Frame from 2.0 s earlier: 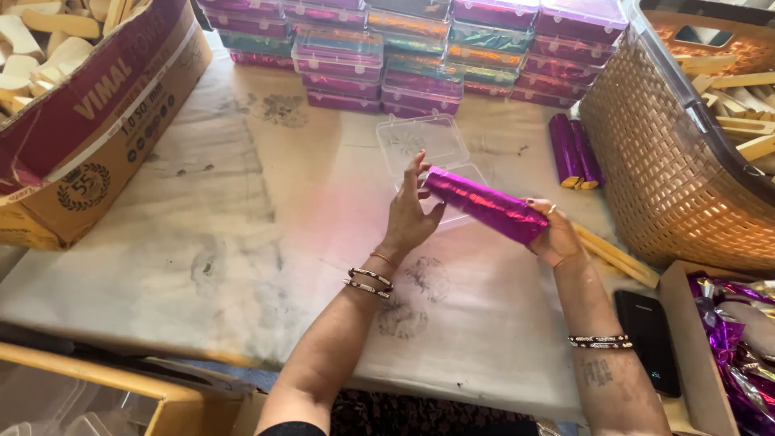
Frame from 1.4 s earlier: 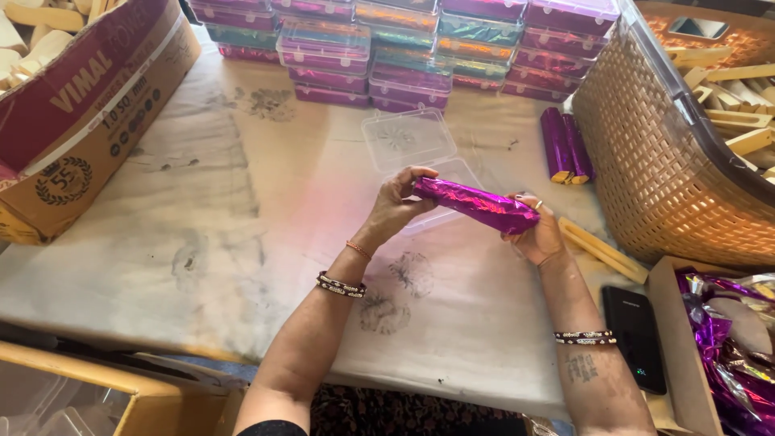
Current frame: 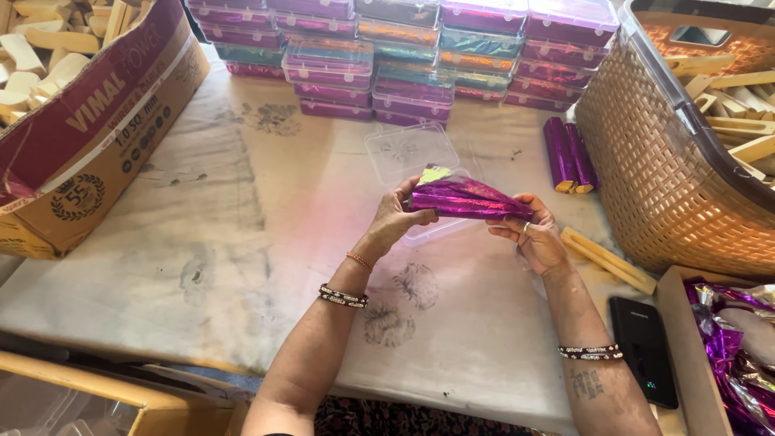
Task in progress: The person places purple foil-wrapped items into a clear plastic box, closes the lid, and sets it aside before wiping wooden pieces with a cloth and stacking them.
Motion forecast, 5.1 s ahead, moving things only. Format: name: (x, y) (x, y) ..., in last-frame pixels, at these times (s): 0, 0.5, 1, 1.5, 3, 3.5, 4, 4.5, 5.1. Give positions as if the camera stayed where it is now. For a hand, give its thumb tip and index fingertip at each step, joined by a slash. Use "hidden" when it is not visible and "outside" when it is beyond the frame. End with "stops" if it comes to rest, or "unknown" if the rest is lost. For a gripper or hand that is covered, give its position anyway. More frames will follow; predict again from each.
purple foil-wrapped roll: (470, 199) (469, 203) (467, 203) (470, 203) (472, 229) (469, 231) (476, 222) (469, 230) (464, 234)
clear plastic box with hinged lid: (424, 172) (424, 172) (424, 172) (424, 172) (456, 195) stops
left hand: (436, 213)/(432, 178) (442, 209)/(438, 191) (439, 199)/(428, 187) (442, 211)/(435, 188) (417, 195)/(415, 181) (424, 198)/(418, 182) (420, 195)/(415, 182) (418, 203)/(422, 192) (417, 199)/(423, 192)
right hand: (509, 217)/(515, 198) (519, 206)/(520, 203) (507, 222)/(510, 199) (507, 213)/(505, 196) (511, 217)/(507, 209) (502, 225)/(500, 216) (516, 217)/(513, 209) (506, 226)/(503, 220) (504, 232)/(500, 222)

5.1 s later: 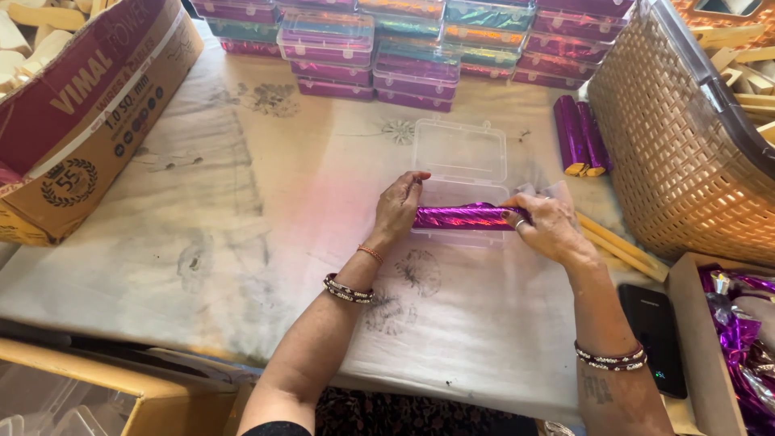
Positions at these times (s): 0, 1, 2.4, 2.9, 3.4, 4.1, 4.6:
purple foil-wrapped roll: (467, 218) (465, 219) (463, 217) (464, 220) (465, 226) (469, 217) (487, 208)
left hand: (419, 182)/(426, 175) (422, 174)/(420, 164) (406, 172)/(424, 176) (412, 180)/(421, 173) (413, 174)/(421, 175) (409, 168)/(415, 165) (456, 217)/(454, 172)
right hand: (509, 217)/(505, 206) (501, 222)/(499, 212) (505, 215)/(504, 211) (506, 210)/(507, 215) (496, 222)/(497, 222) (495, 228)/(494, 211) (522, 208)/(510, 202)

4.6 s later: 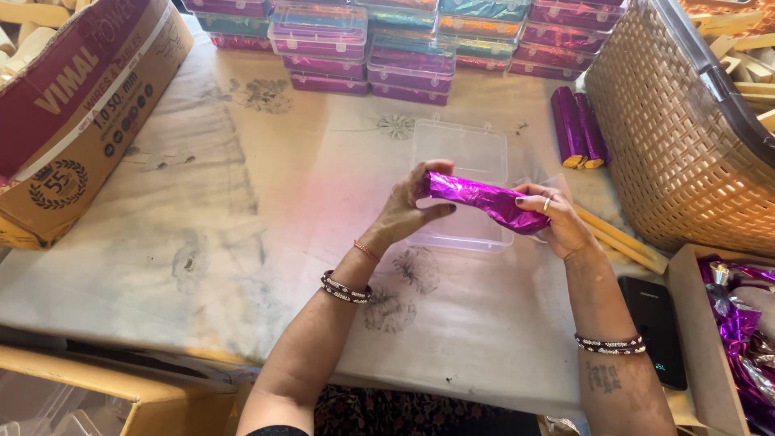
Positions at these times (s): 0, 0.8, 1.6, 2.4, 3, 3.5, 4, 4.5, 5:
purple foil-wrapped roll: (487, 201) (469, 192) (463, 214) (461, 225) (458, 223) (453, 205) (451, 220) stops
clear plastic box with hinged lid: (459, 185) (459, 185) (459, 185) (462, 191) (459, 187) (435, 171) (445, 180) stops
left hand: (455, 211)/(453, 165) (445, 192)/(432, 177) (435, 185)/(427, 189) (426, 175)/(428, 173) (406, 191)/(422, 169) (391, 179)/(400, 159) (397, 182)/(410, 164) stops
right hand: (522, 201)/(510, 195) (490, 225)/(496, 193) (492, 213)/(488, 206) (489, 212)/(487, 216) (493, 196)/(486, 201) (498, 202)/(493, 186) (496, 208)/(492, 209) (502, 214)/(494, 210) (497, 214)/(493, 215)

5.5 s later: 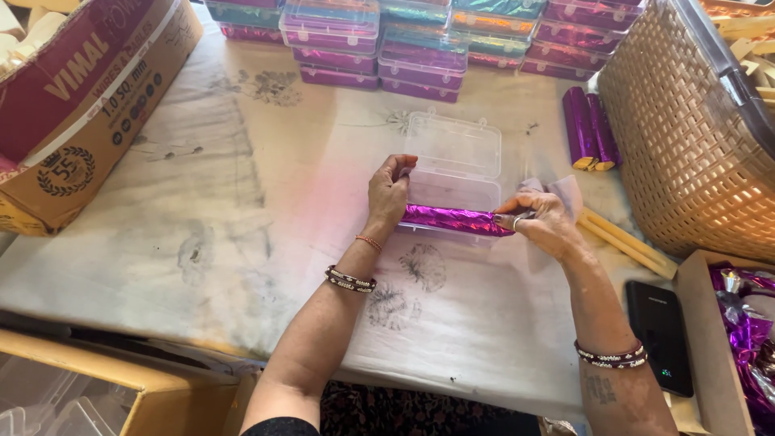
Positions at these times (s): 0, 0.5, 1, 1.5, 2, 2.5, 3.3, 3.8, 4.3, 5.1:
clear plastic box with hinged lid: (453, 177) (451, 176) (449, 173) (438, 166) (447, 168) (448, 169) (454, 171) stops
right hand: (500, 223)/(496, 214) (502, 218)/(493, 211) (506, 200)/(502, 197) (502, 202)/(492, 205) (498, 203)/(495, 197) (491, 202)/(492, 200) (437, 235)/(442, 202) (440, 236)/(443, 205) (504, 189)/(511, 171) (562, 153)/(579, 144)

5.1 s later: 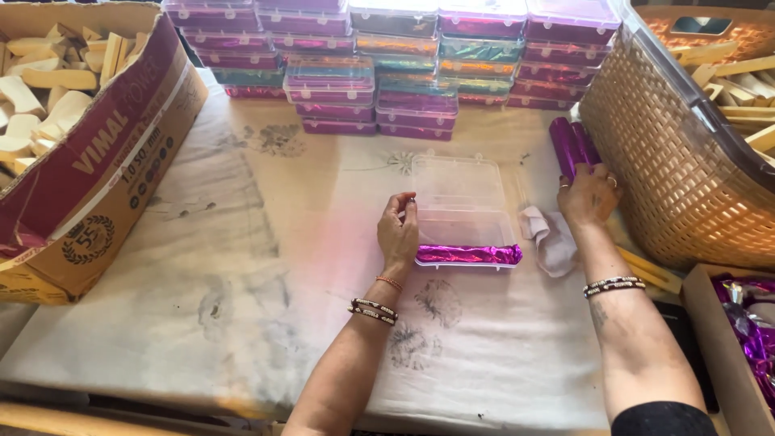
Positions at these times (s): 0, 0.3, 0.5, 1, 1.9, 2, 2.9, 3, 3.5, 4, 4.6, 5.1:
purple foil-wrapped roll: (568, 151) (567, 150) (560, 154) (540, 181) (549, 182) (550, 181) (561, 185) (561, 185) (558, 186) (549, 179) (492, 214) (490, 218)
pale pink cloth: (549, 240) (549, 240) (549, 240) (549, 240) (549, 240) (549, 240) (581, 273) (586, 275) (616, 294) stops
left hand: (411, 201)/(413, 195) (410, 200)/(413, 195) (412, 199)/(413, 195) (412, 202)/(414, 196) (416, 207)/(412, 197) (416, 207)/(413, 196) (419, 209)/(411, 195) (418, 210)/(411, 196) (418, 210)/(411, 196) (419, 209)/(411, 192) (451, 233)/(429, 172) (452, 231)/(450, 201)
right hand: (563, 179)/(578, 170) (565, 180)/(579, 173) (566, 185)/(575, 175) (554, 214)/(562, 199) (558, 214)/(571, 201) (561, 211)/(576, 202) (530, 228)/(539, 225) (541, 223)/(551, 230) (563, 221)/(582, 200) (573, 200)/(580, 191) (544, 214)/(531, 207) (538, 213)/(524, 210)

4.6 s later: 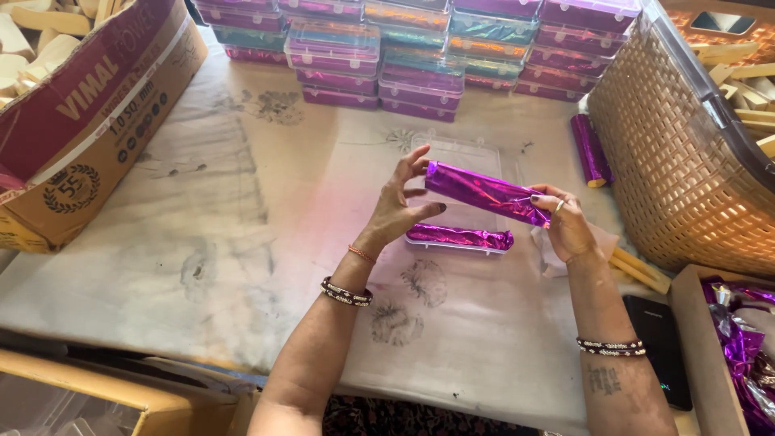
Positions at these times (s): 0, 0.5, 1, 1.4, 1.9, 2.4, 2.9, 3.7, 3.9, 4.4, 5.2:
purple foil-wrapped roll: (487, 195) (483, 198) (479, 193) (475, 195) (471, 197) (472, 194) (469, 197) (466, 217) (463, 220) stops
left hand: (443, 209)/(427, 145) (444, 207)/(446, 177) (440, 200)/(437, 178) (439, 198)/(433, 182) (434, 195)/(435, 185) (442, 206)/(437, 177) (433, 190)/(427, 183) (424, 203)/(424, 195) (426, 205)/(428, 195) (424, 201)/(424, 176) (405, 176)/(406, 185)
right hand: (538, 198)/(526, 191) (532, 197)/(519, 194) (564, 184)/(512, 180) (510, 203)/(511, 188) (508, 205)/(506, 188) (513, 208)/(509, 183) (505, 207)/(505, 193) (495, 221)/(497, 211) (495, 222)/(497, 215) (493, 224)/(493, 215) (585, 182)/(597, 173)

